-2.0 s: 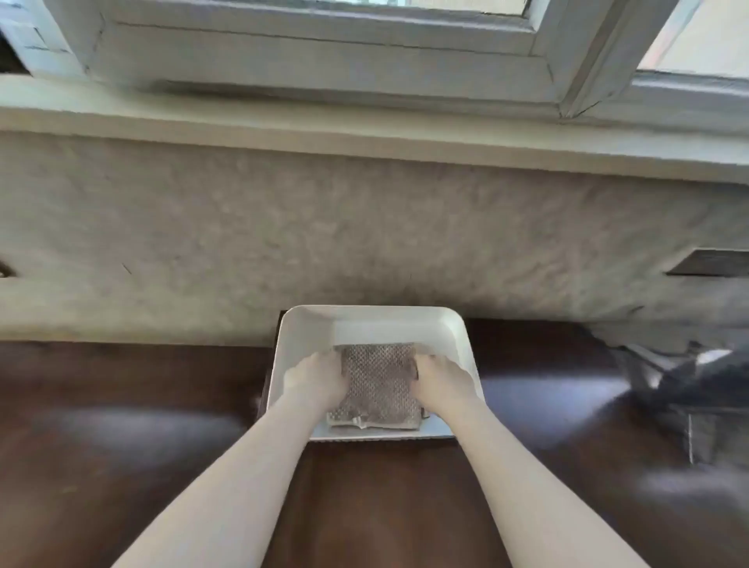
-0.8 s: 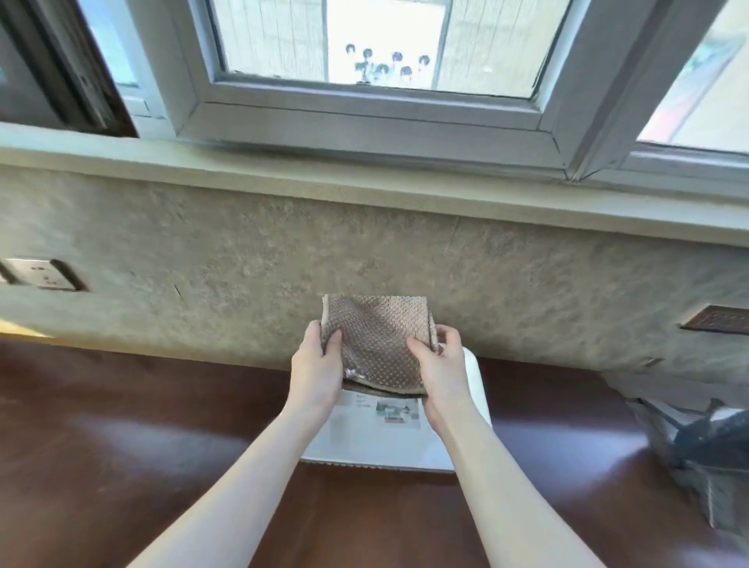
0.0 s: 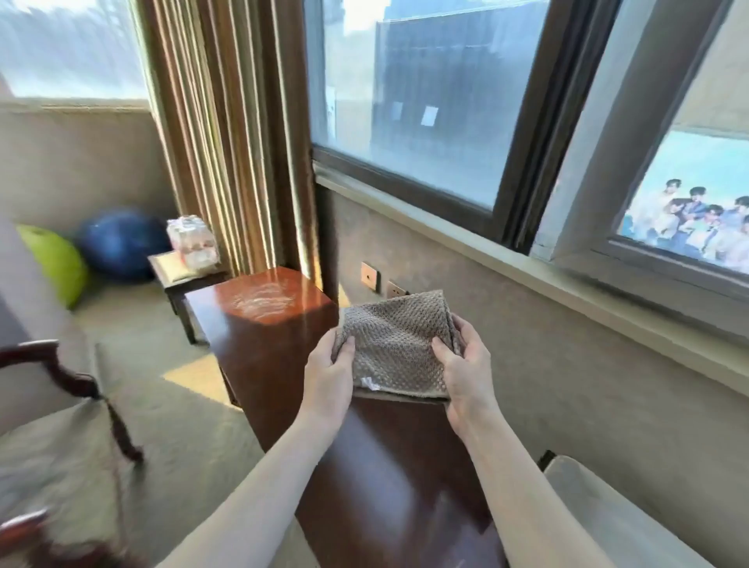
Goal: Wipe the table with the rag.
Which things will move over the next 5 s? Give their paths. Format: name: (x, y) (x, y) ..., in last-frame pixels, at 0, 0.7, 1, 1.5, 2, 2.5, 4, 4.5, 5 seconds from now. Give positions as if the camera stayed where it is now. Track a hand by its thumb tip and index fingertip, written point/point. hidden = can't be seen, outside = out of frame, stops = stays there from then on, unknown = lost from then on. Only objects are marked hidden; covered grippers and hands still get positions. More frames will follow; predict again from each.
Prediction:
folded brown textured rag: (396, 347) (155, 307) (173, 289) (199, 265) (204, 274) (256, 285) (295, 293) (295, 289) (244, 308)
left hand: (352, 338)/(366, 334) (103, 309)/(110, 294) (132, 292)/(137, 283) (173, 269)/(178, 264) (180, 277)/(184, 276) (203, 309)/(204, 306) (214, 309)/(208, 308) (219, 304)/(214, 300) (215, 302)/(210, 299)
right hand: (432, 342)/(436, 314) (192, 301)/(188, 275) (203, 283)/(198, 262) (223, 262)/(217, 246) (223, 272)/(225, 262) (255, 302)/(253, 290) (278, 289)/(293, 284) (280, 290)/(290, 282) (233, 322)/(226, 314)

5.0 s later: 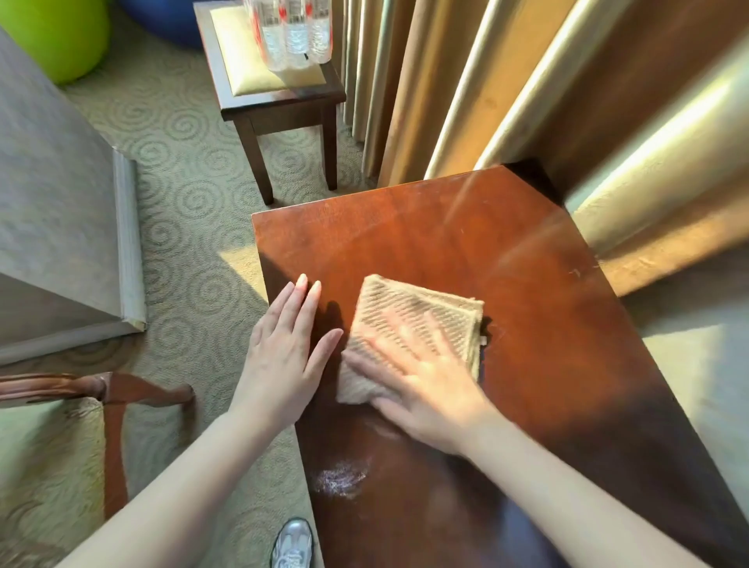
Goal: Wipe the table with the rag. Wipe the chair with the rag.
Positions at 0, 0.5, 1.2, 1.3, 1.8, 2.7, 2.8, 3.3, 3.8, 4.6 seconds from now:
folded brown textured rag: (412, 343) (350, 457) (370, 539) (459, 521) (428, 263) (337, 251) (310, 278) (201, 371) outside hidden
left hand: (336, 327)/(316, 279) (341, 334)/(322, 288) (332, 335)/(321, 288) (330, 334)/(322, 289) (323, 324)/(306, 269) (265, 307)/(244, 262) (245, 306)/(225, 272) (125, 321)/(190, 339) unknown
right hand: (376, 388)/(357, 343) (290, 514)/(282, 459) outside/(321, 526) (405, 537)/(409, 479) (377, 252)/(395, 221) (287, 263)/(288, 225) (258, 296)/(252, 256) (221, 309)/(189, 315) outside unknown

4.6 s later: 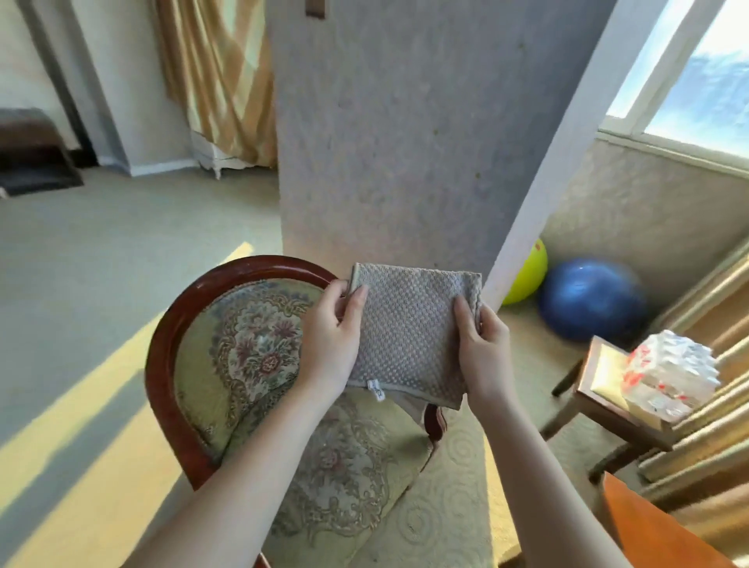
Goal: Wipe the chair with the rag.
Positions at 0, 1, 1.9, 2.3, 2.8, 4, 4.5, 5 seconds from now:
folded brown textured rag: (411, 334) (205, 264) (290, 266) (204, 281) (197, 282) (371, 452) (285, 456) (340, 442)
left hand: (365, 286)/(372, 297) (174, 314)/(154, 290) (186, 321)/(171, 296) (186, 324)/(177, 305) (184, 324)/(174, 304) (235, 454)/(213, 473) stops
right hand: (456, 298)/(454, 325) (186, 282)/(196, 262) (280, 252)/(290, 251) (184, 294)/(178, 286) (183, 291)/(175, 283) (375, 434)/(377, 428) (263, 482)/(260, 465) (335, 450)/(333, 432)

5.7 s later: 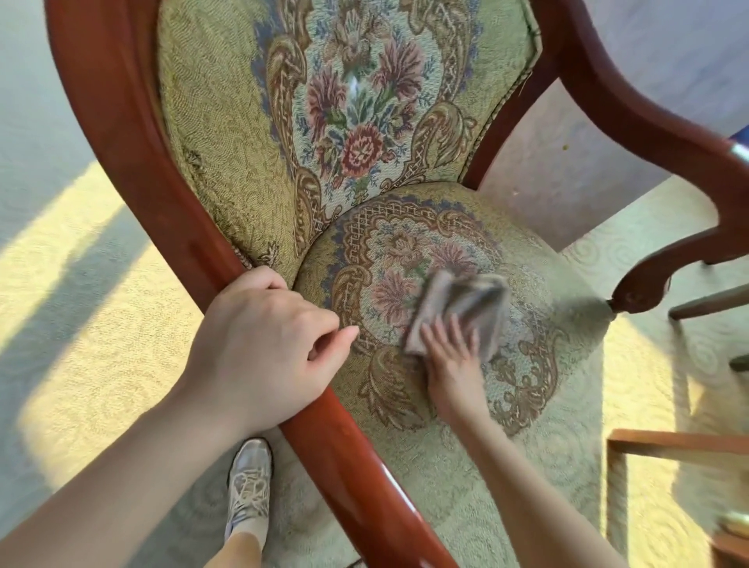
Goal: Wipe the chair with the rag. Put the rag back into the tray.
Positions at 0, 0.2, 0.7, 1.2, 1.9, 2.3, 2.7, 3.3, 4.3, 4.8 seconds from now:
folded brown textured rag: (458, 316) (399, 373) (539, 353) (736, 194) hidden hidden hidden hidden hidden hidden
left hand: (351, 313)/(304, 350) (352, 315)/(304, 353) (351, 317)/(304, 355) outside/(496, 152) unknown
right hand: (426, 356)/(427, 322) (402, 436)/(376, 409) (548, 342)/(534, 333) outside unknown

